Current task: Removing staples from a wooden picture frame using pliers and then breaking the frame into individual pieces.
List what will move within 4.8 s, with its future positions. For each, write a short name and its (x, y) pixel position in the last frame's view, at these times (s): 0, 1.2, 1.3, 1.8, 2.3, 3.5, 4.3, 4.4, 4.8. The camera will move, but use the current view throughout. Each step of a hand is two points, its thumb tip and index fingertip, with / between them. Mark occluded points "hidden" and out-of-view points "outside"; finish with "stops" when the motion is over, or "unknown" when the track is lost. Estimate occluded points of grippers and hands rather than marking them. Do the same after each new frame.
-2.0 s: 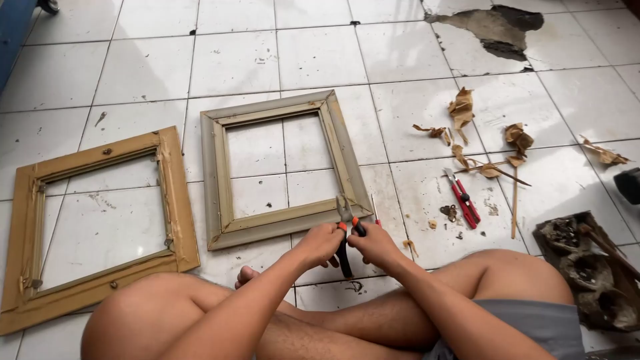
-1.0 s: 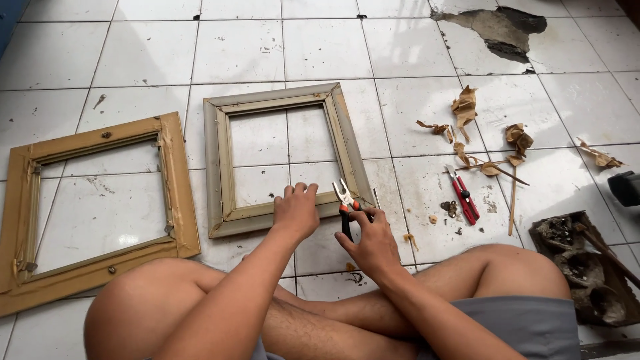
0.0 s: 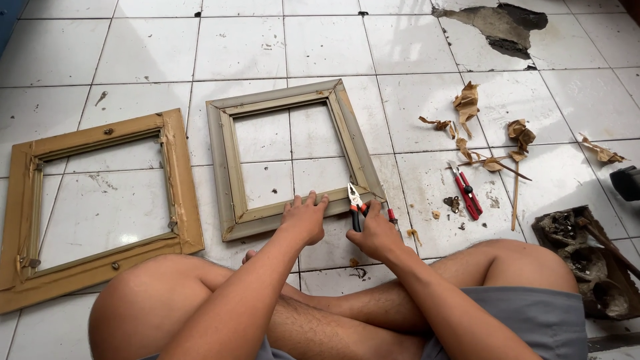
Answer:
grey wooden picture frame: (293, 156) (292, 156) (296, 155) (315, 147) (319, 143) stops
pliers with black and orange handles: (357, 208) (363, 203) (366, 204) (350, 213) (337, 220) (337, 214) (386, 204) (388, 207) (390, 208)
left hand: (311, 224)/(324, 198) (290, 215)/(293, 197) (297, 214)/(309, 190) (300, 223)/(303, 205) (318, 228)/(313, 202) stops
right hand: (353, 230)/(370, 207) (353, 221)/(368, 217) (353, 206)/(371, 214) (330, 232)/(354, 218) (326, 232)/(354, 212) (342, 242)/(346, 203) (389, 213)/(386, 214) (383, 217)/(385, 216) (387, 195)/(392, 218)

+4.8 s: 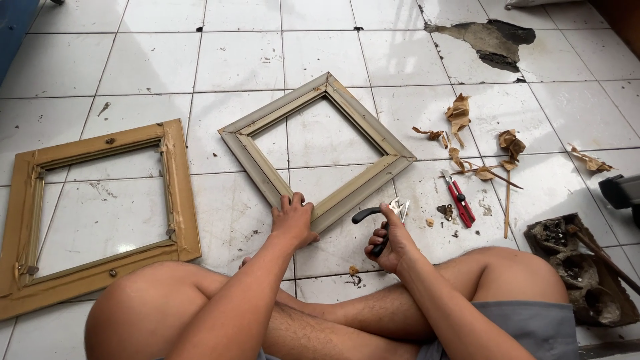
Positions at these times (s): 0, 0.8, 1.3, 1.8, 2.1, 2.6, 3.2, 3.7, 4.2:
grey wooden picture frame: (316, 151) (319, 149) (313, 149) (311, 151) (312, 152) (311, 152) (317, 147) (316, 151) (297, 161)
pliers with black and orange handles: (386, 216) (382, 218) (397, 193) (415, 230) (399, 223) (412, 233) (405, 211) (357, 234) (370, 216)
left hand: (315, 238)/(309, 211) (323, 235)/(311, 207) (300, 229)/(300, 211) (301, 228)/(301, 213) (299, 227)/(301, 212) (299, 227)/(300, 212) (329, 241)/(326, 205) (315, 230)/(315, 201) (309, 226)/(311, 200)
right hand: (383, 203)/(387, 226) (394, 192)/(380, 218) (393, 207)/(392, 185) (420, 248)/(421, 227) (405, 240)/(404, 224) (420, 252)/(420, 235) (398, 228)/(405, 216) (351, 216)/(346, 236) (354, 230)/(376, 228)

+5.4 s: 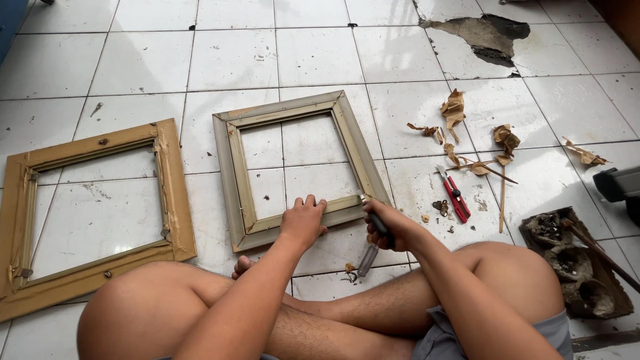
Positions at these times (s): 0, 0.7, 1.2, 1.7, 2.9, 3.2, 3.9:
grey wooden picture frame: (298, 168) (301, 164) (294, 161) (296, 160) (310, 143) stops
pliers with black and orange handles: (376, 218) (410, 222) (399, 223) (387, 220) (332, 222) (330, 219) (338, 218)
left hand: (322, 230)/(320, 204) (321, 227)/(319, 202) (315, 223)/(312, 197) (291, 233)/(281, 195) (314, 231)/(310, 198) (313, 230)/(304, 198) (312, 231)/(304, 203)
right hand: (366, 207)/(369, 220) (404, 227)/(411, 223) (395, 209)/(404, 225) (383, 205)/(383, 214) (315, 237)/(341, 219) (318, 232)/(343, 209) (332, 208)/(331, 221)

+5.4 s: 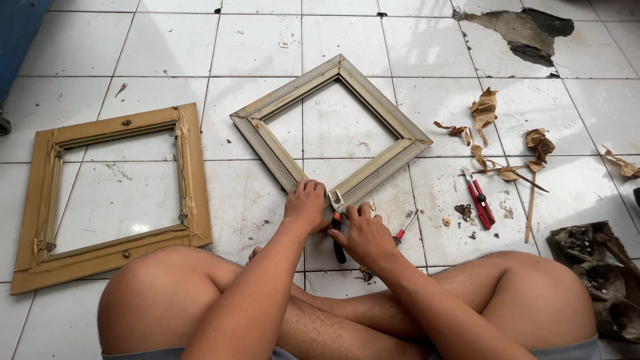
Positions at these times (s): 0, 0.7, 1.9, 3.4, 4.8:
pliers with black and orange handles: (340, 217) (346, 208) (359, 213) (377, 217) (370, 211)
left hand: (325, 223)/(320, 195) (327, 222)/(320, 194) (329, 224)/(323, 195) (340, 209)/(338, 196) (317, 202)/(317, 193)
right hand: (330, 230)/(352, 220) (334, 228)/(358, 208) (350, 212)/(357, 218) (361, 223)/(380, 237) (370, 204)/(366, 213)

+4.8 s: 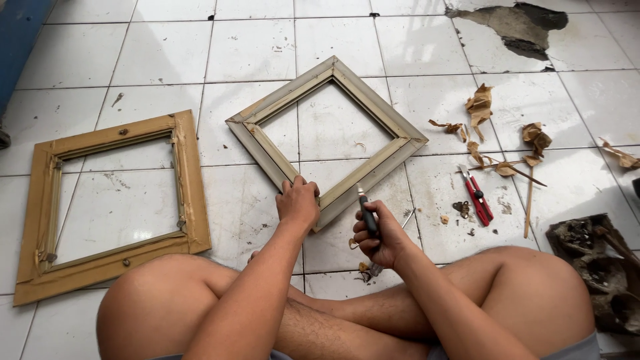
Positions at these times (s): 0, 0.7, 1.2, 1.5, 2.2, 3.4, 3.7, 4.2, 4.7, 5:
grey wooden picture frame: (324, 137) (328, 139) (319, 146) (315, 148) (303, 157) stops
pliers with black and orange handles: (367, 212) (399, 222) (370, 219) (357, 215) (354, 217) (394, 213) (395, 215) (356, 219) (356, 221) (365, 223)
left hand: (315, 206)/(314, 197) (309, 207)/(319, 191) (331, 236)/(322, 196) (317, 220)/(306, 186) (333, 221)/(319, 199) stops
right hand: (366, 205)/(363, 215) (396, 205)/(402, 230) (373, 215)/(377, 226) (345, 230)/(358, 229) (337, 235)/(365, 224) (379, 220)/(388, 224) (379, 213)/(392, 225) (339, 241)/(364, 235) (348, 234)/(358, 236) (361, 216)/(365, 226)

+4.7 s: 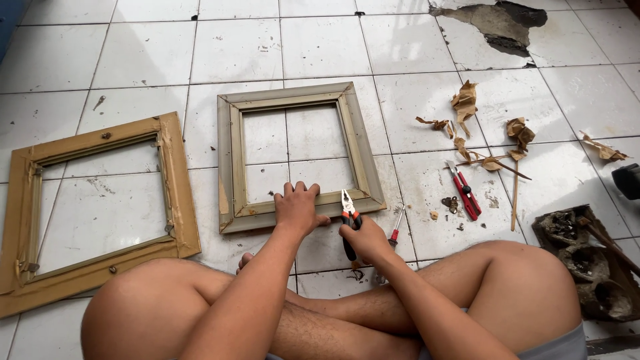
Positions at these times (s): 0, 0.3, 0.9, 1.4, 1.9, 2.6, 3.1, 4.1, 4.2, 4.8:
grey wooden picture frame: (298, 154) (299, 153) (296, 155) (296, 153) (298, 154) (301, 152) (317, 145) (322, 139) stops
pliers with black and orange handles: (350, 217) (359, 218) (347, 217) (348, 214) (373, 207) (387, 210) (349, 212) (332, 218) (332, 218) (366, 206)
left hand: (327, 219)/(314, 197) (325, 217)/(314, 196) (327, 217)/(314, 197) (325, 217)/(313, 196) (326, 217)/(316, 195) (297, 222)/(286, 189) (305, 227)/(302, 196) (319, 229)/(305, 189) stops
right hand: (343, 230)/(352, 232) (355, 211)/(360, 222) (332, 231)/(364, 217) (337, 231)/(357, 221) (379, 203)/(374, 212) (374, 205)/(387, 217) (342, 232)/(352, 228) (327, 236)/(345, 221) (326, 235)/(343, 225) (366, 197)/(365, 209)

